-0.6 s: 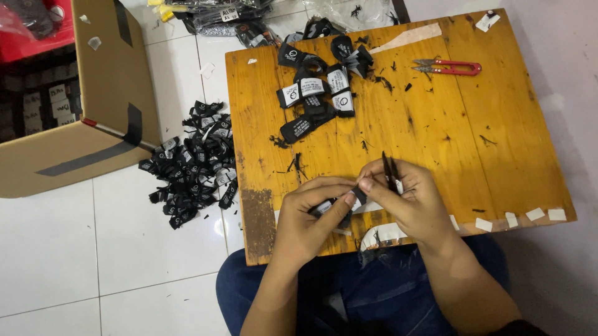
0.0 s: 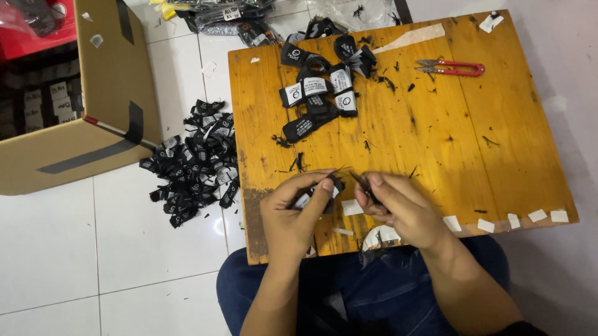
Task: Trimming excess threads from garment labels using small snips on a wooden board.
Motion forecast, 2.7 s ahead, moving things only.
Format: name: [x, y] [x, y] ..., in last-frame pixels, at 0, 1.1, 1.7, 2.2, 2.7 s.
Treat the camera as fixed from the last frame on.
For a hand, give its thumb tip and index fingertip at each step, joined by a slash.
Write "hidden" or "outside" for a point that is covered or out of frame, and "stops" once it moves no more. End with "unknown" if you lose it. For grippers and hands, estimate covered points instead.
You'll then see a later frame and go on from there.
black thread snips: [366, 189] [354, 195] stops
right hand: [378, 175]/[359, 206] [361, 179]/[365, 217] stops

